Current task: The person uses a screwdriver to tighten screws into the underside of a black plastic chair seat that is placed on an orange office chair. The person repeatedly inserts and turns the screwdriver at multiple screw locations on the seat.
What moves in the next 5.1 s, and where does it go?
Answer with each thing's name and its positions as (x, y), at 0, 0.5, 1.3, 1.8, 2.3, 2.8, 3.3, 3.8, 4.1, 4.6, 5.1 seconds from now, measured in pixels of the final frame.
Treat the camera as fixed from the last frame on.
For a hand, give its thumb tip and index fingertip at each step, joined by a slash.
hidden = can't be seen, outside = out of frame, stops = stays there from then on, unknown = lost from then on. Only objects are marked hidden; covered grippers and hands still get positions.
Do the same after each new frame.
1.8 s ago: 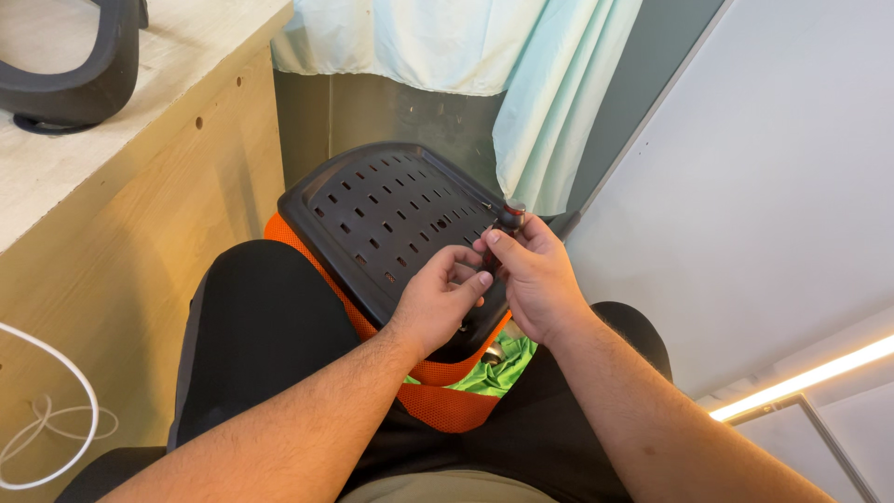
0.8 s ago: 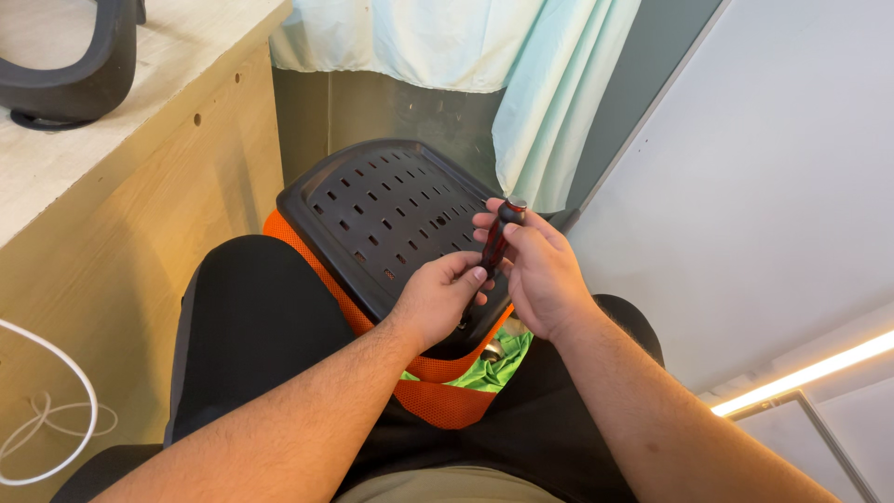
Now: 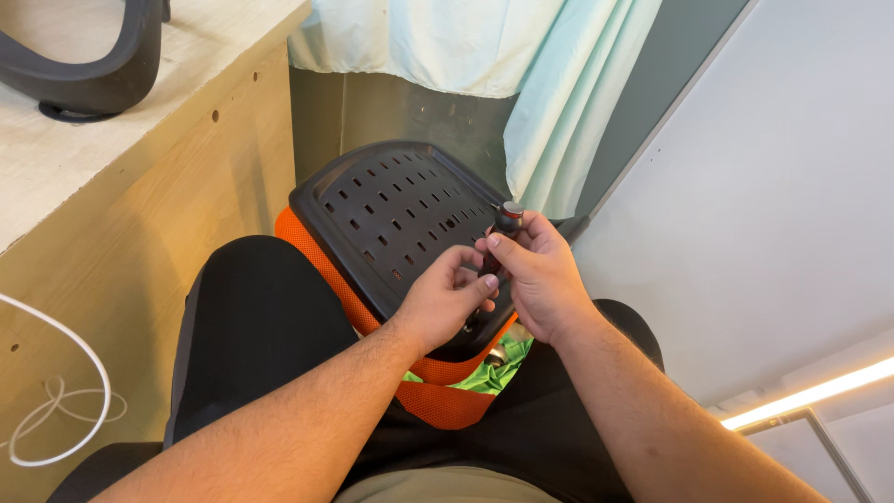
red and black screwdriver: (496, 250) (499, 250) (584, 252) (528, 275) (474, 271) (482, 264) (540, 265) (526, 268) (512, 273) (534, 278) (531, 281)
black perforated plastic chair seat: (411, 229) (411, 229) (432, 234) (436, 234) (429, 208) (438, 203) (437, 212) (441, 214) (449, 212) (454, 200) (454, 207)
orange office chair: (400, 277) (400, 277) (414, 280) (422, 279) (428, 263) (441, 262) (432, 267) (438, 269) (442, 268) (440, 254) (439, 262)
left hand: (492, 279)/(490, 270) (493, 282)/(498, 269) (520, 327)/(510, 274) (499, 320)/(506, 282) (436, 291)/(453, 267) (427, 279)/(429, 251) (484, 325)/(501, 277) (469, 313)/(481, 274) (460, 302)/(462, 257) (487, 321)/(512, 276) (478, 324)/(499, 279)
right hand: (499, 232)/(499, 216) (510, 234)/(496, 219) (586, 252)/(590, 230) (526, 287)/(529, 260) (475, 292)/(474, 258) (478, 288)/(476, 251) (528, 285)/(542, 249) (515, 294)/(523, 254) (504, 303)/(507, 264) (526, 294)/(538, 261) (522, 298)/(531, 265)

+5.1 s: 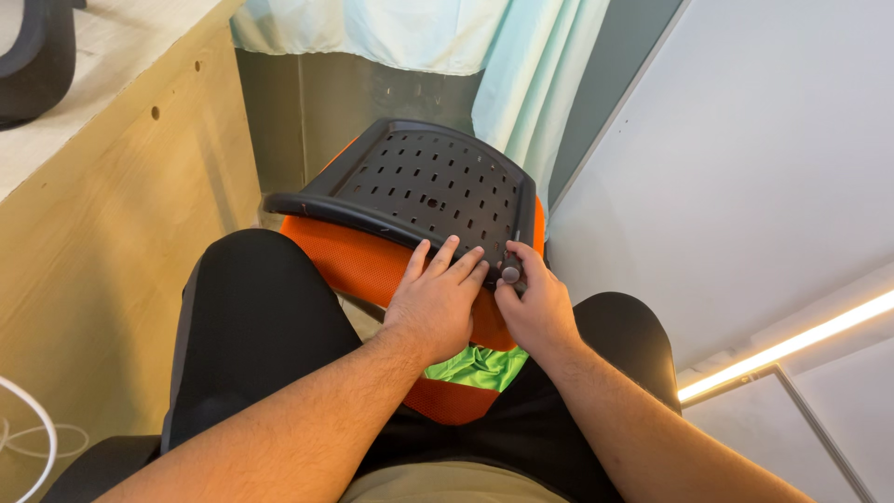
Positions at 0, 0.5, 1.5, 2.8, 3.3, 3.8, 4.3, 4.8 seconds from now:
red and black screwdriver: (513, 263) (464, 265) (430, 272) (413, 256) (423, 264) (431, 268) (425, 259) (422, 256)
black perforated plastic chair seat: (426, 193) (447, 207) (464, 224) (452, 220) (443, 220) (451, 223) stops
orange office chair: (416, 251) (437, 261) (456, 267) (447, 264) (434, 265) (443, 269) stops
left hand: (461, 311)/(480, 263) (431, 284)/(430, 246) (410, 276)/(422, 254) (426, 260)/(426, 247) (428, 269)/(430, 264) (420, 269)/(423, 257) (428, 264)/(425, 258) (430, 259)/(422, 262)
right hand: (504, 281)/(511, 246) (463, 294)/(459, 250) (456, 290)/(455, 266) (456, 299)/(454, 289) (468, 319)/(464, 315) (459, 316)/(454, 308) stops

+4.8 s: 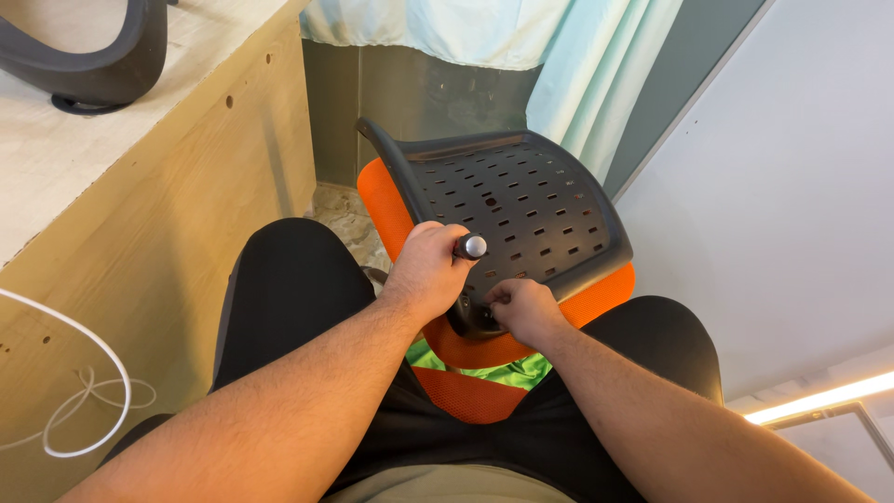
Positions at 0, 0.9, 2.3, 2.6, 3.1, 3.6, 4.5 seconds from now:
red and black screwdriver: (467, 247) (466, 250) (488, 259) (519, 266) (551, 259) (566, 261) (548, 256)
left hand: (475, 251)/(467, 254) (473, 255)/(470, 254) (481, 262)/(483, 248) (496, 289)/(497, 261) (479, 314)/(475, 308) (478, 306)/(478, 305) (482, 307)/(480, 307)
right hand: (495, 307)/(489, 301) (494, 318)/(492, 311) (500, 290)/(508, 282) (508, 279)/(511, 251) (550, 251)/(566, 241) (565, 249)/(587, 243) (553, 251)/(562, 211)

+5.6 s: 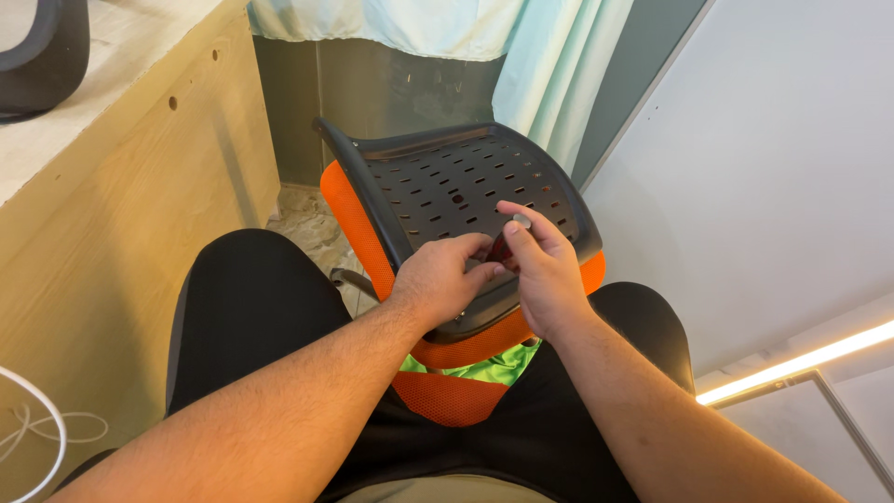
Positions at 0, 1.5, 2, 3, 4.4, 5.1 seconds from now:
right hand: (515, 226)/(501, 209) (528, 223)/(512, 211) (518, 220)/(515, 211) (531, 228)/(512, 211) (523, 232)/(523, 219) (538, 230)/(521, 214)

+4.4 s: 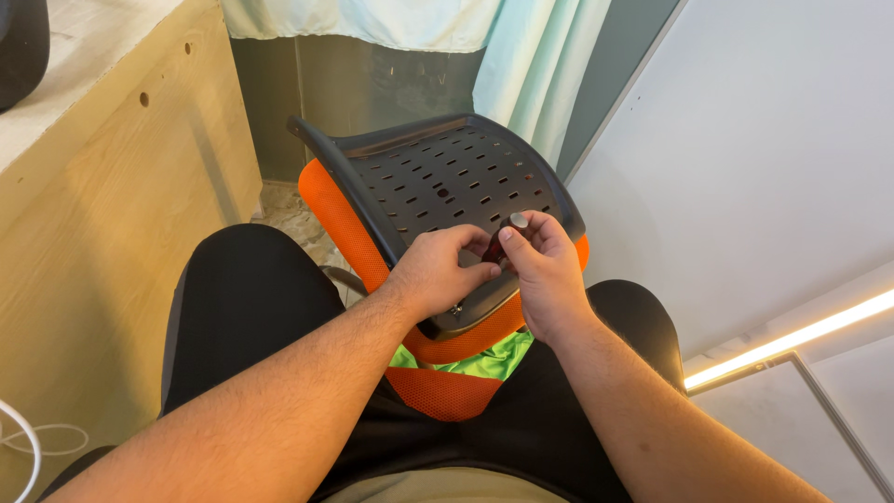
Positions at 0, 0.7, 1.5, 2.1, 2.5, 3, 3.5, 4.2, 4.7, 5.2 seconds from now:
left hand: (493, 273)/(489, 251) (489, 263)/(488, 249) (495, 275)/(490, 254) (493, 269)/(486, 242) (490, 264)/(485, 244) (492, 269)/(481, 249) (492, 266)/(484, 236) (488, 270)/(476, 240) stops
right hand: (510, 227)/(510, 214) (526, 225)/(508, 208) (517, 218)/(512, 213) (510, 219)/(504, 206) (502, 224)/(499, 202) (495, 225)/(495, 211) (511, 224)/(494, 213) (508, 221)/(494, 210) (504, 225)/(494, 201) (493, 220)/(496, 208)

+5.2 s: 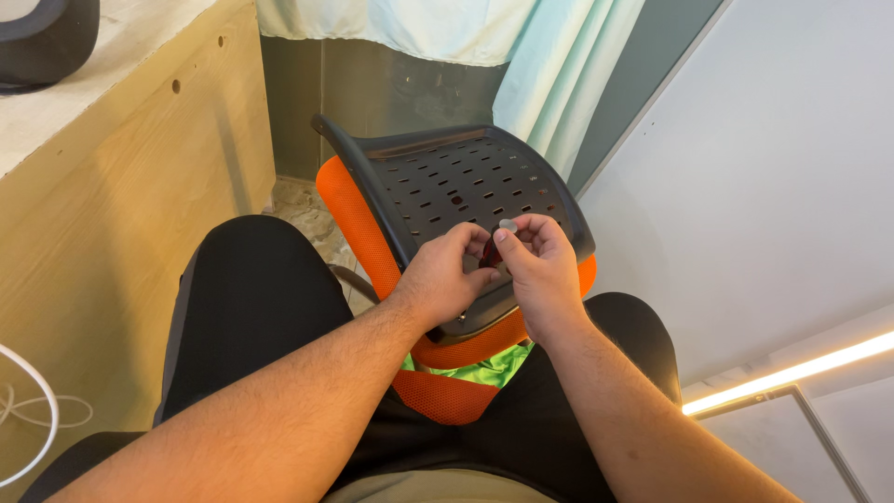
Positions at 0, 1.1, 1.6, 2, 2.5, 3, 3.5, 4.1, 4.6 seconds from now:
right hand: (505, 227)/(509, 217) (519, 230)/(505, 222) (520, 235)/(505, 223) (509, 234)/(509, 222) (515, 238)/(504, 222) (513, 235)/(517, 219) (519, 243)/(506, 227) (519, 238)/(509, 220) (507, 234)/(514, 224)

